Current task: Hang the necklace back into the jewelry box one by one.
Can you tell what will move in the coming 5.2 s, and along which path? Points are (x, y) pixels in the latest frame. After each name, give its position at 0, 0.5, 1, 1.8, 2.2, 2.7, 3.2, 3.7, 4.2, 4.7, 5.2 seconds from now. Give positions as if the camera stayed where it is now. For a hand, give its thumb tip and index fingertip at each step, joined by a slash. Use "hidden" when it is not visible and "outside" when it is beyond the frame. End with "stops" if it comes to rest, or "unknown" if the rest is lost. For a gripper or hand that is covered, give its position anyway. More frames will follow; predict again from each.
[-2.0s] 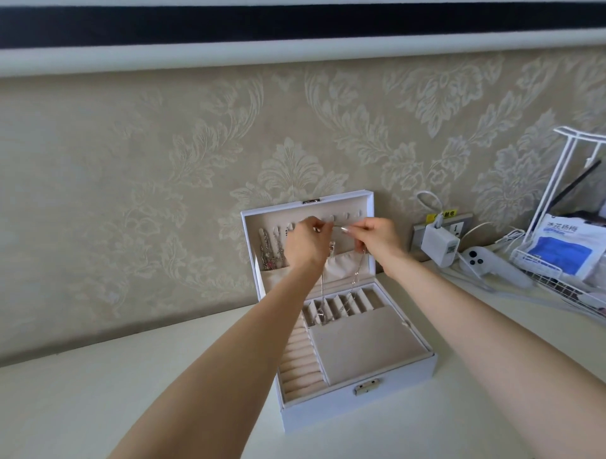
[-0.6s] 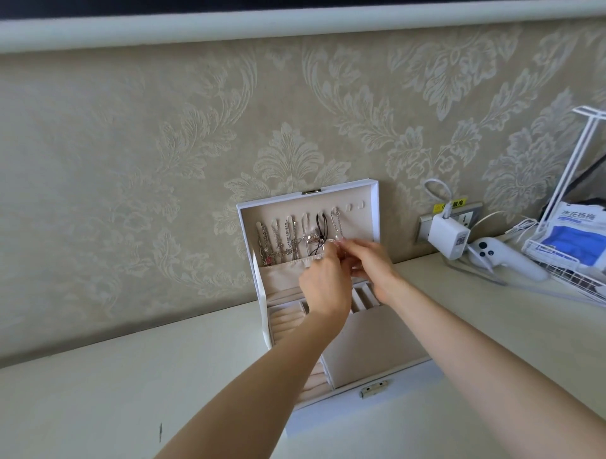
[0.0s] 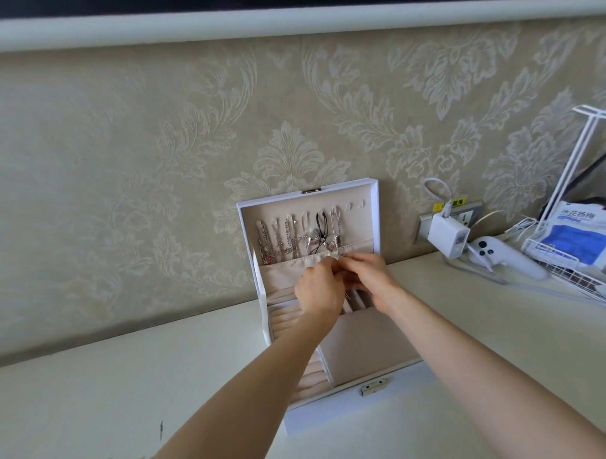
silver chain necklace: (336, 234) (337, 231) (338, 233) (337, 226) (167, 261) stops
white jewelry box: (336, 302) (336, 302) (336, 302) (336, 302) (336, 302) (334, 300) (315, 303) (251, 306) (195, 318) (160, 339) (146, 346)
left hand: (335, 269)/(336, 267) (337, 282)/(346, 260) (337, 291)/(340, 258) (346, 275)/(340, 252) (326, 289)/(333, 277) (268, 318)/(255, 319) (240, 319)/(236, 321) (171, 325)/(171, 329) (114, 339)/(113, 342) (71, 363)/(66, 369) (41, 438)/(27, 433)
right hand: (336, 260)/(332, 263) (345, 273)/(346, 279) (369, 247)/(368, 255) (348, 240)/(342, 233) (378, 248)/(359, 241) (398, 284)/(404, 273) (383, 291)/(390, 310) (317, 298)/(325, 316) (266, 307)/(271, 323) (210, 316)/(207, 298) outside

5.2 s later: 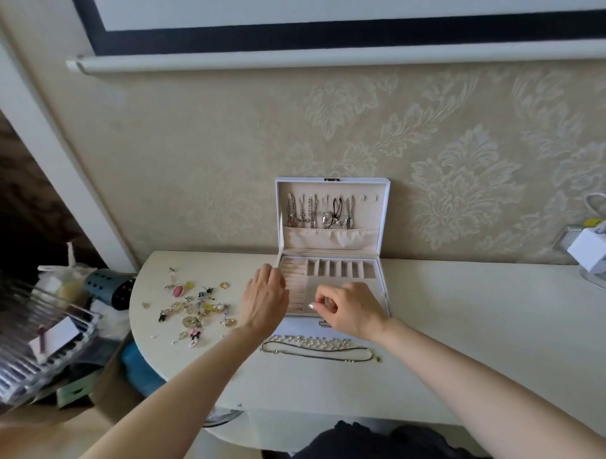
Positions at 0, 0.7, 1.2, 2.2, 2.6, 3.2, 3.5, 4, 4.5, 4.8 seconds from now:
pearl bead necklace: (309, 342) (321, 344) (316, 318) (353, 251) (353, 250) (351, 248) (366, 236) (364, 230) (360, 238) (358, 227)
left hand: (282, 293)/(280, 287) (305, 334)/(301, 325) (309, 314)/(303, 313) (338, 229)/(334, 241) (339, 229)/(337, 239) (350, 212)/(349, 216) (356, 196)/(353, 198) (353, 193)/(346, 204) (357, 221)/(347, 221) (353, 256)/(349, 250)
right hand: (313, 302)/(324, 310) (343, 336)/(337, 334) (324, 308)/(326, 309) (356, 225)/(353, 235) (374, 229)/(366, 236) (357, 219)/(357, 224) (371, 193)/(370, 199) (372, 190)/(376, 199) (360, 222)/(355, 224) (349, 244)/(348, 250)

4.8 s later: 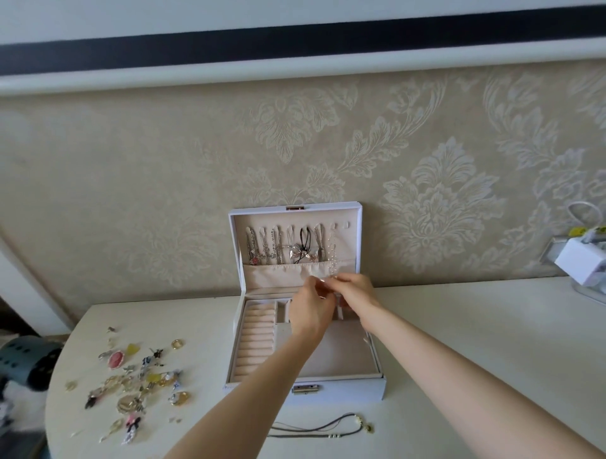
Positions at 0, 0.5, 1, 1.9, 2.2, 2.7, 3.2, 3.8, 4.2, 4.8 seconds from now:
pearl bead necklace: (332, 257) (338, 255) (333, 245) stops
dark cord necklace with gold pendant: (312, 427) (312, 427) (312, 427) (312, 427) (311, 437) (300, 427) (299, 405) (308, 421) (314, 413) (316, 311)
left hand: (328, 294)/(324, 287) (317, 284)/(322, 267) (319, 283)/(325, 268) outside/(298, 425) (309, 448)/(299, 432) (288, 447)/(279, 422) (276, 430)/(267, 430) (305, 386)/(302, 387) (299, 359)/(307, 381) (311, 238)/(317, 258)
right hand: (323, 280)/(322, 287) (348, 283)/(346, 291) (355, 260)/(341, 256) (319, 429)/(310, 404) (328, 427)/(325, 422) (327, 419)/(322, 416) (323, 403)/(322, 396) (313, 388)/(309, 394) (315, 355)/(317, 372) (323, 246)/(315, 258)

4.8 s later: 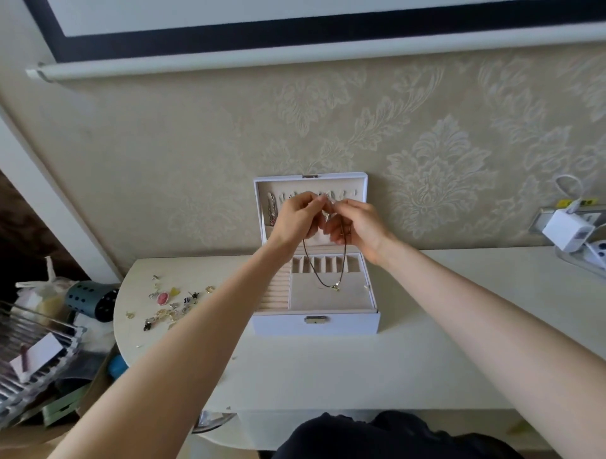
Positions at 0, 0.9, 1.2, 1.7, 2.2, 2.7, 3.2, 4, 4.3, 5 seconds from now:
dark cord necklace with gold pendant: (326, 254) (332, 242) (335, 240) (336, 247) (324, 246) (330, 246) (335, 238) (353, 203) (352, 204) (355, 212)
left hand: (323, 197)/(328, 213) (324, 228)/(333, 231) (321, 228)/(326, 231) (321, 232)/(325, 234) (320, 225)/(327, 224) (312, 227)/(320, 226) (342, 220)/(335, 217) (340, 191)/(339, 191) (340, 187)/(338, 188) (346, 197)/(342, 202)
right hand: (333, 205)/(326, 214) (330, 212)/(326, 214) (342, 228)/(344, 231) (349, 243)/(349, 245) (339, 237)/(345, 236) (331, 232)/(334, 232) (348, 223)/(347, 219) (361, 195)/(360, 195) (360, 185)/(356, 185) (364, 201)/(360, 207)

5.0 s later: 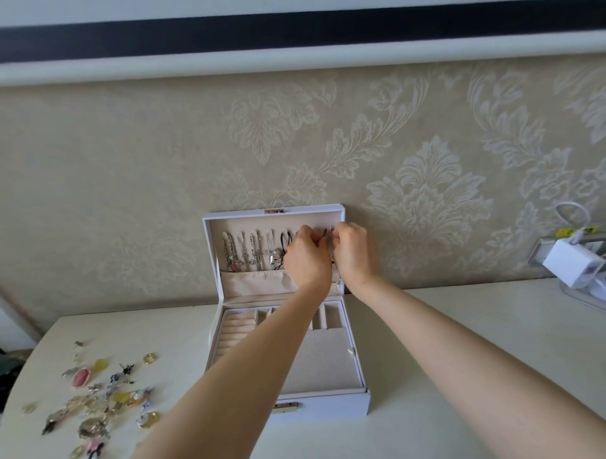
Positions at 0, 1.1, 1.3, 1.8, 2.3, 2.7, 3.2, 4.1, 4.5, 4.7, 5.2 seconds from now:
dark cord necklace with gold pendant: (332, 251) (326, 257) (323, 253) (320, 250) (320, 251) (318, 249) (322, 247) (329, 248) stops
left hand: (320, 234)/(316, 239) (324, 294)/(328, 295) (313, 287)/(315, 287) (307, 268)/(306, 266) (306, 271)/(301, 270) (313, 275)/(304, 267) (314, 284)/(313, 272) (310, 277)/(311, 273) (302, 270)/(304, 273) (299, 272)/(301, 267) (304, 281)/(306, 276)
right hand: (342, 238)/(337, 246) (322, 276)/(323, 283) (316, 273)/(317, 284) (339, 284)/(331, 261) (334, 287)/(324, 273) (329, 285)/(322, 269) (327, 283)/(312, 263) (334, 294)/(318, 268) (335, 283)/(325, 270) (331, 290)/(314, 265) (325, 291)/(316, 269)

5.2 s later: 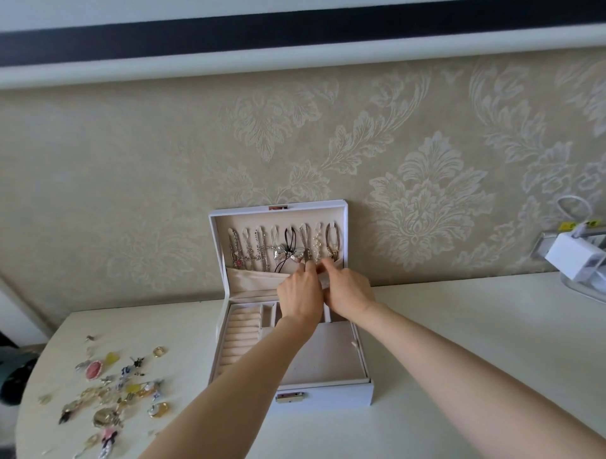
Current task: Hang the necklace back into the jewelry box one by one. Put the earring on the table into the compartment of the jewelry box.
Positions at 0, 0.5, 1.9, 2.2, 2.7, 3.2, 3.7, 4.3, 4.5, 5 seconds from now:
white jewelry box: (286, 305) (286, 305) (311, 306) stops
pile of assorted earrings: (111, 390) (111, 390) (111, 390) (111, 390) (118, 391) (137, 388) (147, 395) (159, 388) (165, 392) (163, 394)
left hand: (308, 276)/(310, 271) (288, 291)/(293, 285) (237, 353)/(244, 334) (203, 365)/(192, 349) (104, 420)/(75, 420) (152, 396)/(158, 390) (67, 385)/(28, 399) (130, 353)/(134, 342) (147, 359)/(161, 355) (91, 334)/(71, 334)
right hand: (328, 286)/(320, 264) (333, 294)/(323, 276) (385, 327)/(390, 323) (296, 327)/(286, 318) (178, 373)/(165, 364) (178, 399)/(166, 369) (177, 400)/(168, 373) (195, 355)/(177, 338) (199, 359)/(179, 342) (204, 358)/(184, 349)

